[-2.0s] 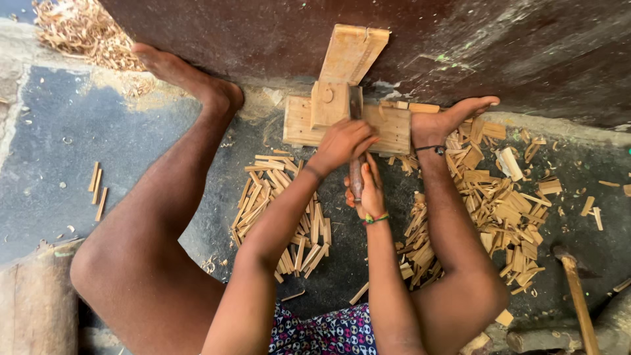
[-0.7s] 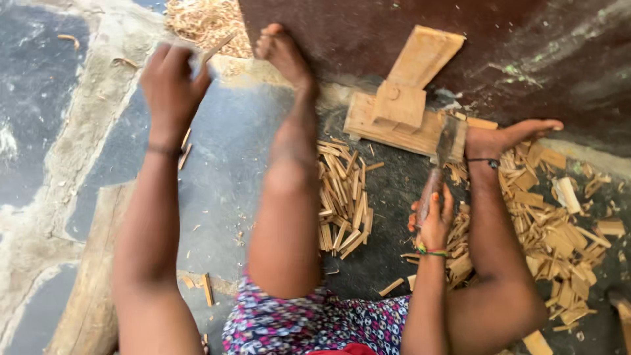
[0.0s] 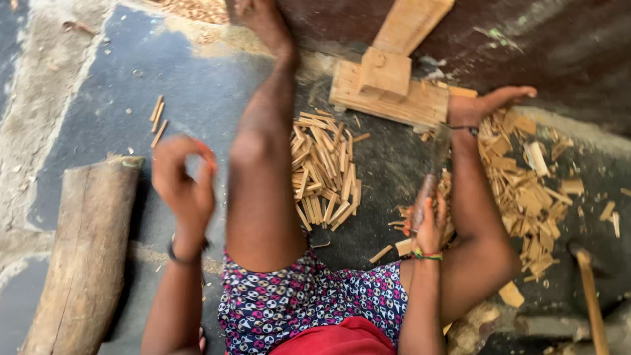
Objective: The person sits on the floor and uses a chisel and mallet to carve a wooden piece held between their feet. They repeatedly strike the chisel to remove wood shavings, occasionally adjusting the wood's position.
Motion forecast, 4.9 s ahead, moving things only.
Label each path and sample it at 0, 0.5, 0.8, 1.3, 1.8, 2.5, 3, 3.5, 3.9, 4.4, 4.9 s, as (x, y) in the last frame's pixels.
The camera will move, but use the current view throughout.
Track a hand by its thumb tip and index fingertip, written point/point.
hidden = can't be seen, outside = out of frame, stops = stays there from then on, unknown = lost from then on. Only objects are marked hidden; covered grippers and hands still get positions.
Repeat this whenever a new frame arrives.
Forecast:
wide chisel with wooden handle: (431, 177) (468, 184) (459, 175) (472, 170) (465, 167) (477, 180) (478, 185) (483, 188) (465, 191) (487, 184) (500, 170)
pile of thin wooden sticks: (320, 170) (320, 170) (320, 170) (326, 146) (325, 128) (322, 125) (327, 123) (331, 119) (328, 126) (333, 124) (333, 124)
left hand: (211, 152)/(203, 149) outside outside/(495, 343) (352, 215)/(366, 197) (353, 181)/(353, 164) (326, 161)/(321, 151) (342, 167)/(342, 156) (310, 150)/(281, 125) (314, 140)/(290, 119) (384, 57)/(371, 35) (395, 63)/(394, 55)
right hand: (428, 200)/(434, 189) (457, 205)/(464, 193) (450, 198)/(452, 190) (459, 189)/(466, 182) (453, 182)/(453, 181) (463, 193)/(461, 192) (459, 202)/(458, 199) (463, 204)/(461, 202) (446, 206)/(447, 203) (454, 200)/(469, 199) (472, 187)/(485, 180)

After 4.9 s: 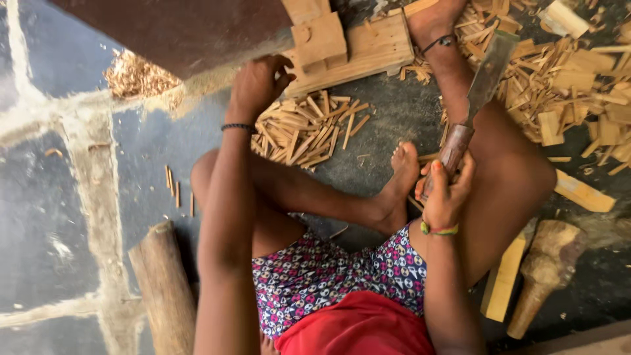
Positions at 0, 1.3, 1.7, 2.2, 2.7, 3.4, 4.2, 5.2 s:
wide chisel with wooden handle: (465, 125) (374, 143) (396, 114) (405, 122) (402, 128) (373, 119) (346, 111) (332, 117)
left hand: (292, 73)/(287, 65) (314, 73)/(301, 72) (295, 46)/(282, 51) (309, 42)/(300, 52) (286, 44)/(275, 52) (303, 35)/(291, 48) (306, 67)/(293, 54) (355, 91)/(342, 99)
right hand: (437, 163)/(457, 143) (367, 183)/(376, 167) (383, 157)/(394, 145) (393, 157)/(402, 151) (393, 162)/(401, 153) (364, 155)/(375, 141) (344, 145)/(359, 117) (343, 139)/(346, 121)

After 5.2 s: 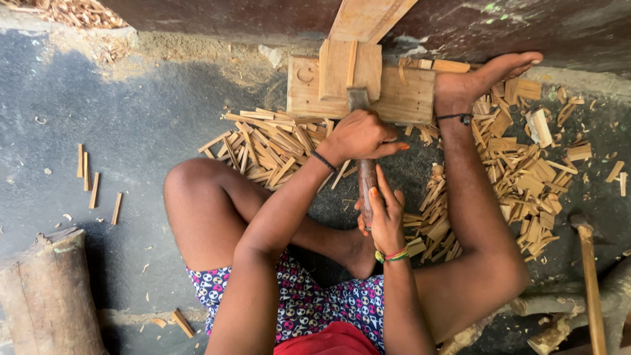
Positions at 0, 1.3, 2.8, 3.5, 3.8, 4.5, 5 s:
wide chisel with wooden handle: (366, 161) (366, 159) (357, 154) (360, 133) (358, 115) (396, 139) (380, 146)
left hand: (404, 149)/(381, 146) (401, 145)/(380, 141) (397, 145)/(372, 140) (400, 122)/(369, 117) (399, 100)/(378, 94) (345, 81)/(340, 57) (361, 87)/(357, 62)
right hand: (373, 190)/(375, 167) (374, 188)/(376, 163) (358, 187)/(367, 164) (358, 162)/(369, 140) (353, 141)/(368, 119) (395, 168)/(402, 149) (379, 173)/(386, 155)

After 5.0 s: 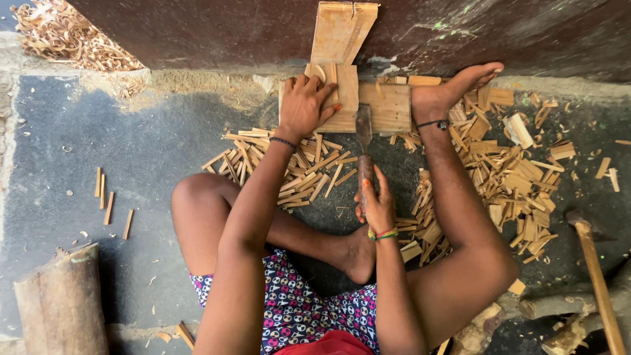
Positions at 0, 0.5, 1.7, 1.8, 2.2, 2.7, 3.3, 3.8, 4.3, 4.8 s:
wide chisel with wooden handle: (365, 158) (361, 160) (374, 167) (386, 169) (378, 162) (382, 163) (351, 161) (349, 164) (345, 165) (343, 164)
left hand: (340, 107)/(334, 86) (333, 108)/(326, 87) (329, 110)/(312, 78) (345, 120)/(325, 83) (434, 295)/(439, 271) (422, 312)/(425, 294) (385, 158)/(374, 156) (384, 156)/(370, 155) (379, 152)/(366, 152) (375, 146)/(360, 148)
right hand: (366, 182)/(372, 166) (362, 183)/(367, 168) (374, 188)/(377, 177) (382, 192)/(390, 181) (375, 195)/(389, 171) (383, 195)/(394, 174) (355, 188)/(361, 166) stops

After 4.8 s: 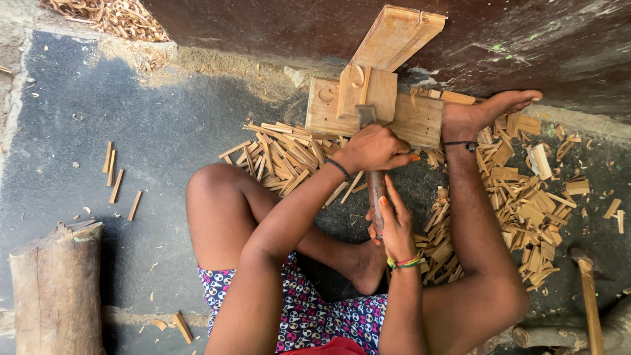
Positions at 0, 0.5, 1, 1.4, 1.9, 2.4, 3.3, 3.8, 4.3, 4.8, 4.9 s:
wide chisel with wooden handle: (375, 172) (370, 173) (367, 165) (370, 140) (369, 132) (436, 155) (412, 180) (407, 181) (404, 185) (386, 178) (383, 176)
left hand: (413, 160)/(395, 158) (414, 168)/(385, 159) (411, 163)/(385, 153) (414, 136)/(385, 129) (414, 116)/(396, 108) (344, 111)/(336, 106) (363, 107)/(354, 81) (416, 162)/(411, 129) (432, 177)/(422, 164) (422, 170)/(401, 165) (418, 165)/(399, 161)
right hand: (383, 199)/(386, 176) (374, 199)/(377, 179) (368, 190)/(374, 170) (370, 163)/(377, 144) (369, 151)/(378, 132) (437, 179)/(444, 161) (408, 211)/(420, 192) (404, 214)/(412, 194) (403, 212)/(411, 192) (390, 211)/(397, 184) (386, 208)/(393, 182)

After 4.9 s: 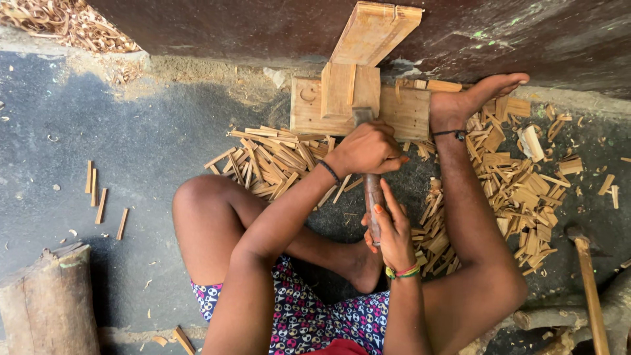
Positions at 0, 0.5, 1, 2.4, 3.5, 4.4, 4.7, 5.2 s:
wide chisel with wooden handle: (371, 176) (366, 170) (366, 164) (386, 131) (393, 170) (370, 171) (369, 170) (361, 170)
left hand: (405, 161)/(386, 159) (398, 154)/(383, 152) (399, 150)/(373, 148) (369, 119)/(366, 105) (367, 115)/(348, 71) (408, 158)/(388, 154) (408, 157)/(380, 153) (403, 157)/(371, 152)
right hand: (377, 207)/(382, 180) (373, 202)/(376, 174) (371, 198)/(374, 169) (386, 165)/(389, 143) (394, 201)/(399, 181) (375, 199)/(375, 178) (376, 197)/(375, 177) (365, 199)/(367, 179)

